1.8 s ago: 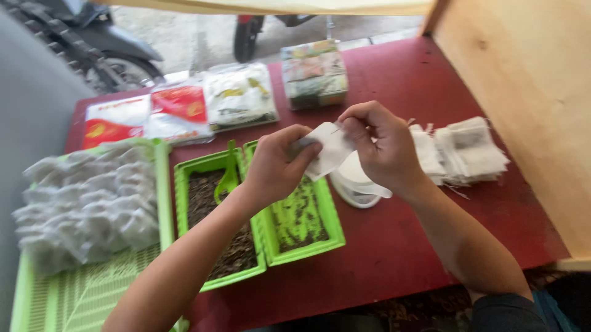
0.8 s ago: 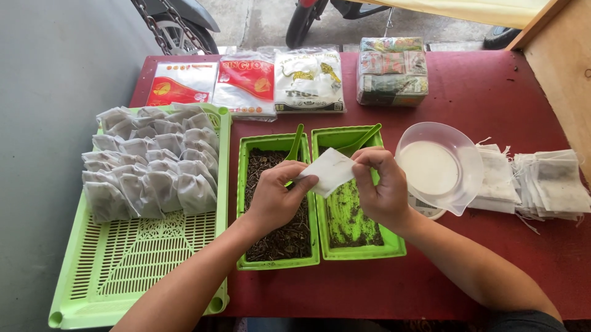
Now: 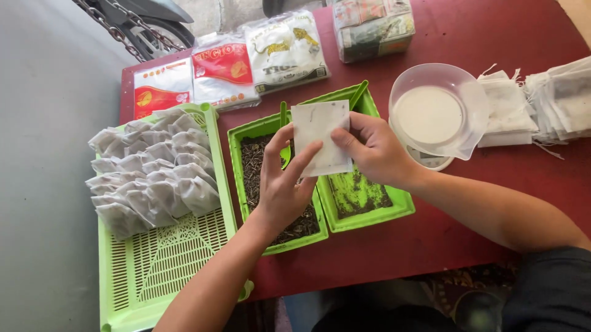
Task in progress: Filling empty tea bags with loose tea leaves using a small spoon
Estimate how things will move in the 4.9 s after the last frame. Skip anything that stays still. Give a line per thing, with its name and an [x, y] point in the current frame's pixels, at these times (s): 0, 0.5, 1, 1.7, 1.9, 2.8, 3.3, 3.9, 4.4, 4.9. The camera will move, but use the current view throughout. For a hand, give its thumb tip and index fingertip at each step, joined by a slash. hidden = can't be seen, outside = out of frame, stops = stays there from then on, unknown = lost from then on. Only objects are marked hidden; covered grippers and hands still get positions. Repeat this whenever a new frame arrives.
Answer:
white fabric tea bag: [321, 138] [315, 165] [320, 170] [323, 177] [325, 178] [322, 177] [322, 181] [320, 178] [320, 178] [309, 170]
left hand: [315, 160]/[318, 145] [309, 157]/[306, 163] [312, 162]/[315, 163] [313, 163]/[318, 168] [316, 164]/[322, 167] [313, 162]/[320, 162] [312, 162]/[319, 161] [319, 169]/[311, 161] [318, 166]/[318, 166] [305, 160]/[305, 159]
right hand: [330, 126]/[336, 143] [335, 157]/[322, 134] [323, 157]/[316, 150] [322, 156]/[315, 152] [321, 158]/[312, 153] [321, 157]/[313, 153] [321, 160]/[315, 154] [321, 158]/[315, 156] [320, 163]/[315, 159] [317, 154]/[307, 155]

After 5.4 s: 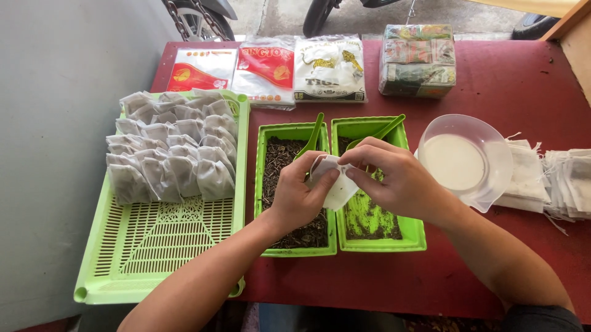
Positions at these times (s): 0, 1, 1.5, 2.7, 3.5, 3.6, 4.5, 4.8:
white fabric tea bag: [336, 182] [339, 187] [334, 181] [338, 177] [331, 173] [331, 172] [322, 167] [324, 169]
left hand: [337, 170]/[335, 162] [337, 177]/[342, 163] [318, 164]/[338, 160] [332, 176]/[336, 154] [346, 194]/[334, 154] [345, 192]/[334, 154] [339, 181]/[329, 148] [339, 184]/[329, 154]
right hand: [349, 169]/[339, 161] [346, 177]/[343, 181] [343, 180]/[343, 174] [342, 176]/[356, 181] [337, 202]/[343, 193] [335, 197]/[339, 188] [333, 179]/[343, 180] [336, 188]/[344, 186]

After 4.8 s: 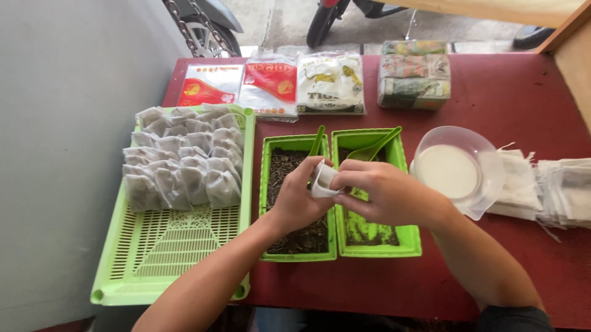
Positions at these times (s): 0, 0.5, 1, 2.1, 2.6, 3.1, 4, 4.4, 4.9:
white fabric tea bag: [324, 181] [324, 184] [319, 184] [291, 167] [286, 163] [283, 162] [291, 165] [288, 164] [286, 164]
green plastic spoon: [317, 144] [317, 144] [317, 144] [314, 161] [319, 149] [304, 146] [315, 157] [323, 156] [329, 149]
left hand: [339, 194]/[329, 166] [338, 198]/[331, 167] [337, 197]/[329, 172] [314, 167]/[306, 167] [307, 160]/[300, 160] [303, 158]/[298, 159] [304, 163]/[299, 161] [301, 162]/[296, 160] [298, 163]/[294, 161]
right hand: [335, 199]/[342, 197] [334, 199]/[337, 197] [328, 198]/[327, 195] [318, 144]/[324, 132] [322, 144]/[324, 140] [317, 152]/[312, 147] [315, 152]/[317, 160] [327, 142]/[324, 152] [340, 132]/[332, 140]

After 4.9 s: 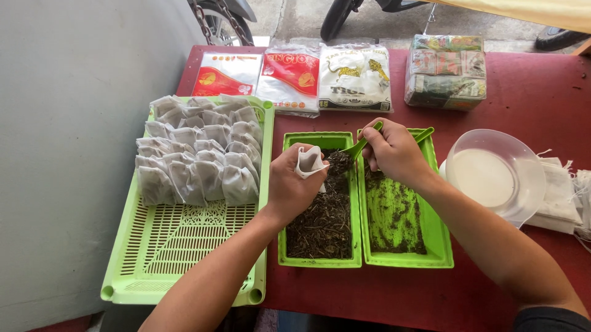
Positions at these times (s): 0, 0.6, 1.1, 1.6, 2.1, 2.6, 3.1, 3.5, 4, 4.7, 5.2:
white fabric tea bag: [310, 163] [312, 165] [311, 165] [302, 163] [301, 162] [305, 163] [292, 158] [300, 155] [332, 179] stops
green plastic spoon: [356, 148] [349, 148] [349, 151] [346, 151] [346, 151] [347, 151] [349, 150] [363, 143] [369, 145] [360, 162] [351, 169]
left hand: [323, 163]/[319, 160] [324, 165]/[320, 161] [322, 163]/[318, 160] [316, 158]/[312, 157] [316, 157]/[312, 157] [320, 159]/[315, 159] [306, 151]/[299, 150] [314, 154]/[307, 148] [351, 190]/[344, 185] [350, 194]/[343, 187] [351, 191]/[347, 174]
right hand: [369, 130]/[359, 138] [358, 129]/[351, 139] [360, 129]/[353, 141] [358, 131]/[352, 138] [358, 130]/[352, 137] [358, 129]/[353, 136] [361, 128]/[356, 135] [381, 116]/[371, 126] [389, 118]/[379, 126] [373, 146]/[366, 150] [359, 168]/[356, 162]

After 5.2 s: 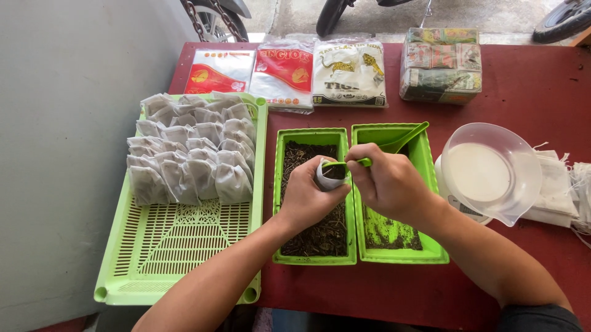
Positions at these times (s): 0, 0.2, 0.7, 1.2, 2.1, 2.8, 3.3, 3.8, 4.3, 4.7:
white fabric tea bag: [329, 176] [329, 179] [330, 175] [327, 174] [318, 174] [322, 176] [323, 176] [321, 176] [321, 176] [288, 152]
green plastic spoon: [344, 166] [340, 171] [344, 166] [343, 162] [337, 160] [339, 164] [339, 163] [336, 168] [366, 152] [339, 146]
left hand: [345, 188]/[342, 171] [347, 188]/[345, 171] [346, 186]/[342, 166] [348, 185]/[342, 167] [335, 181]/[328, 158] [338, 174]/[338, 162] [337, 196]/[335, 181] [345, 202]/[342, 179] [338, 196]/[333, 190] [325, 163]/[317, 161]
right hand: [353, 165]/[350, 159] [345, 173]/[340, 165] [354, 178]/[348, 168] [357, 177]/[351, 168] [354, 186]/[345, 178] [358, 187]/[345, 178] [353, 178]/[345, 168] [349, 181]/[341, 174] [396, 154]/[384, 149] [349, 145]/[341, 145]

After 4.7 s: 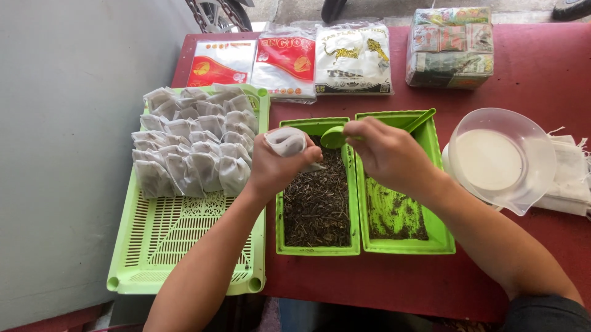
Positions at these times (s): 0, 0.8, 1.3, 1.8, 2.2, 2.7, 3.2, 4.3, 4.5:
white fabric tea bag: [288, 144] [297, 149] [305, 154] [300, 151] [298, 150] stops
green plastic spoon: [340, 136] [327, 144] [339, 147] [346, 150] [347, 150] [339, 153] [341, 148] [342, 143] [340, 141]
left hand: [326, 154]/[318, 152] [329, 157]/[321, 155] [336, 165]/[327, 162] [331, 159]/[324, 157] [330, 157]/[322, 153] [329, 152]/[321, 150] stops
right hand: [350, 136]/[342, 135] [340, 149]/[336, 147] [340, 134]/[341, 141] [352, 130]/[349, 137] [353, 130]/[348, 137] [337, 132]/[339, 146] [345, 126]/[340, 134] [347, 127]/[345, 143] [345, 122]/[344, 139]

